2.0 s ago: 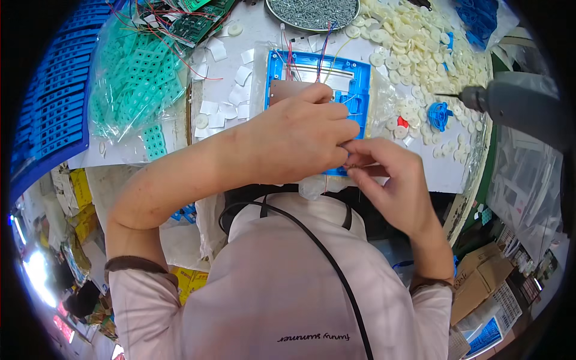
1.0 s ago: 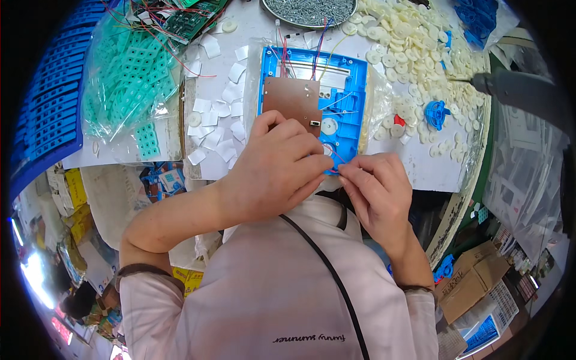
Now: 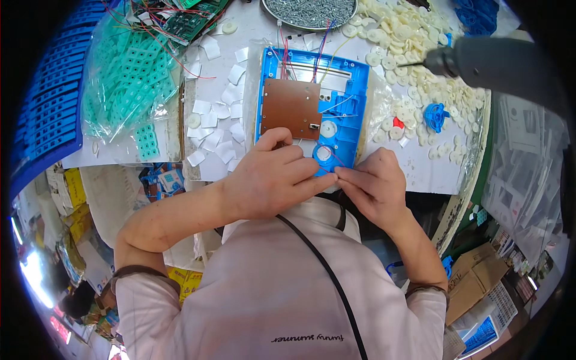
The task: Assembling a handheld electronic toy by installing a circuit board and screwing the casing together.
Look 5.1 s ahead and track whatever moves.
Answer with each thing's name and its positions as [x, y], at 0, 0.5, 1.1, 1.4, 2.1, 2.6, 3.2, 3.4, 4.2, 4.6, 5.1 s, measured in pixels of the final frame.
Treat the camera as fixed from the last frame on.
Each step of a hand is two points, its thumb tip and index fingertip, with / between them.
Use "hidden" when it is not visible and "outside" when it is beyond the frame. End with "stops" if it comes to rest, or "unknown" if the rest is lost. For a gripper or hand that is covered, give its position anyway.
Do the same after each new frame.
multicoloured wires with small switches: [318, 60] [318, 60] [323, 56] [302, 89] [297, 88] [287, 56] [302, 59] [301, 60] [303, 64] [300, 59] [315, 79]
thin red and black lead wires: [337, 165] [335, 169] [310, 161] stops
left hand: [304, 184]/[328, 179] [307, 188]/[329, 179] [295, 147]/[310, 134] [296, 145]/[307, 135] [286, 57]/[290, 52] [282, 43]/[282, 39] [312, 57]/[295, 45] [300, 65]/[288, 48] [272, 125]/[274, 103] [302, 78]/[302, 62] [280, 102]/[279, 95]
right hand: [345, 181]/[341, 172] [347, 175]/[346, 172] [316, 70]/[334, 74] [313, 103]/[311, 98] [315, 119]/[308, 100] [304, 82]/[306, 75] [316, 41]/[315, 35] [326, 39]/[325, 35] [317, 58]/[318, 59] [318, 61]/[318, 59] [338, 75]/[342, 75]

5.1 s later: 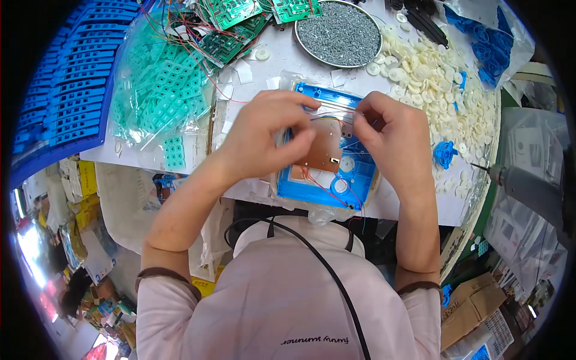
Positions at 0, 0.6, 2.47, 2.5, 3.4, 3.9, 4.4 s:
multicoloured wires with small switches: [340, 117] [351, 122] hidden hidden hidden hidden hidden
left hand: [306, 134]/[305, 127] [340, 106]/[340, 102] [352, 129]/[358, 120] [353, 129]/[358, 120] [344, 123]/[343, 116] [340, 118]/[344, 114] [335, 121]/[339, 115]
right hand: [360, 113]/[364, 113] [367, 132]/[370, 129] [367, 156]/[358, 145] [368, 155]/[359, 145] [358, 140]/[359, 132] [360, 159]/[353, 141] [356, 159]/[352, 138]

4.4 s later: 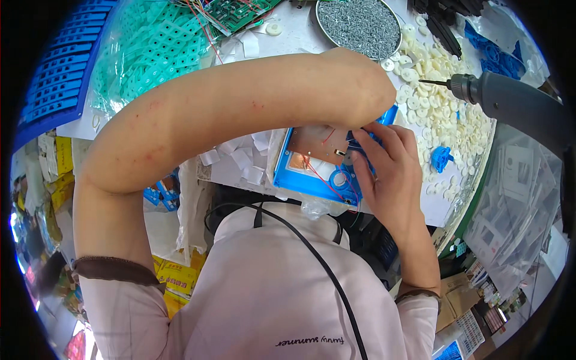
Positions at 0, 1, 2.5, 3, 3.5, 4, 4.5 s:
multicoloured wires with small switches: hidden [335, 96] [339, 92] [335, 105] [350, 100] [349, 107] [345, 109]
left hand: [341, 111]/[345, 105] [334, 69]/[342, 63] [328, 86]/[327, 77] [303, 123]/[313, 100] [338, 106]/[342, 94] [333, 107]/[339, 102] [324, 105]/[329, 100]
right hand: [358, 153]/[358, 132] [353, 162]/[356, 137] [363, 92]/[366, 93] [351, 119]/[357, 110] [356, 107]/[363, 97] [356, 136]/[355, 85] [438, 35]/[451, 23]

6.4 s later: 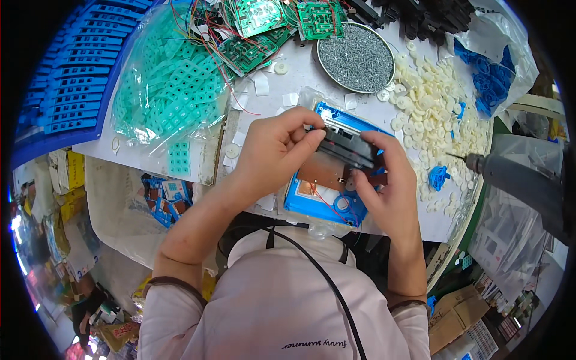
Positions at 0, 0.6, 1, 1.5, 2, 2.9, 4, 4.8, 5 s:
grey electric screwdriver: [522, 183] [522, 183] [522, 183] [522, 183] [522, 183] [522, 183] [522, 183] [522, 183] [519, 196]
long black plastic slot piece: [348, 148] [340, 161] [343, 164] [351, 172] [348, 176] [336, 172] [338, 173] [332, 165] [332, 165]
multicoloured wires with small switches: [321, 130] hidden hidden hidden [342, 137] [337, 139] [343, 139] [333, 140] [333, 140]
left hand: [319, 137]/[318, 132] [328, 134]/[321, 127] [328, 131]/[325, 127] [330, 145]/[326, 134] [316, 176]/[315, 157] [323, 148]/[311, 146] [321, 154]/[313, 151] [359, 65]/[355, 67] [379, 78]/[366, 75]
right hand: [356, 171]/[365, 137] [355, 177]/[359, 143] [354, 178]/[356, 143] [352, 181]/[354, 146] [348, 183]/[339, 146] [353, 184]/[334, 148] [344, 183]/[347, 148] [531, 268]/[544, 228] [511, 212]/[518, 151]

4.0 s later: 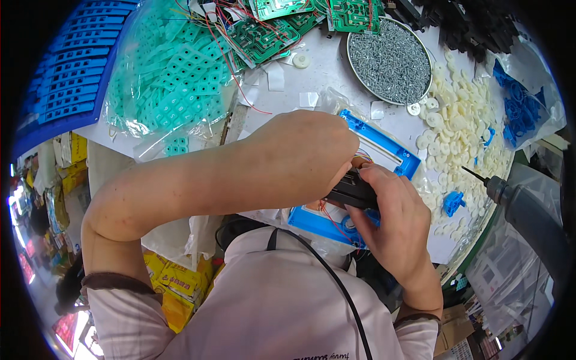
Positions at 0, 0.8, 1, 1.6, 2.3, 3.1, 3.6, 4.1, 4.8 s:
grey electric screwdriver: [531, 220] [531, 220] [529, 259] [468, 336] [476, 306] [466, 264] [467, 264] [454, 275] [508, 276]
long black plastic slot piece: [351, 189] [345, 178] [345, 178] [345, 178] [351, 181] [351, 180] [356, 182] [357, 183] [360, 181]
left hand: [335, 169]/[327, 163] [389, 68]/[385, 69] [414, 90]/[399, 83] [344, 224]/[359, 221] [323, 208]/[338, 186] [325, 203]/[343, 170] [329, 204]/[343, 173] [333, 203]/[344, 171] [326, 203]/[344, 171]
right hand: [356, 202]/[366, 169] [519, 322]/[541, 285] [518, 276]/[542, 216] outside/[474, 351] [450, 346]/[497, 305] [397, 280]/[452, 190] [378, 267]/[437, 193] [354, 260]/[418, 210] [466, 316]/[528, 226]

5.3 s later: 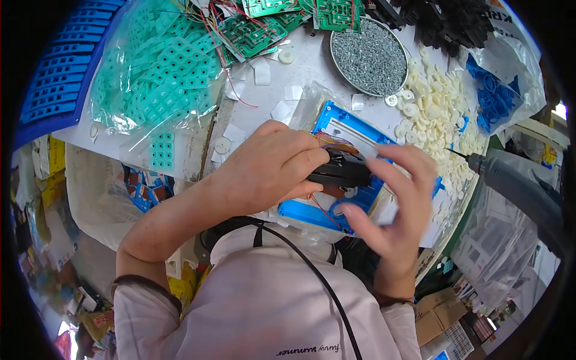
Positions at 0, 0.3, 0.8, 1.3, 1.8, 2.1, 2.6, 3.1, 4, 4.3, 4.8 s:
long black plastic slot piece: [340, 170] [336, 171] [341, 168] [335, 169] [337, 166] [341, 163] [350, 171] [347, 180] [331, 171] [328, 169] [327, 168]
multicoloured wires with small switches: [337, 143] [337, 143] [347, 145] [343, 141] [345, 139] [348, 139] [349, 141] stops
left hand: [311, 194]/[328, 158] [318, 180]/[335, 149] [326, 153]/[333, 142] [333, 136]/[331, 131] [324, 139]/[328, 131] [327, 135]/[333, 128] [330, 145]/[329, 137] [307, 172]/[311, 157] [329, 141]/[320, 135] [330, 145]/[320, 139] [333, 145]/[323, 136]
right hand: [349, 203]/[377, 161] [337, 188]/[348, 156] [336, 186]/[353, 153] [332, 186]/[355, 153] [338, 183]/[354, 150] [340, 184]/[357, 147] [340, 183]/[356, 148] [338, 181]/[345, 152] [338, 185]/[343, 155] stops

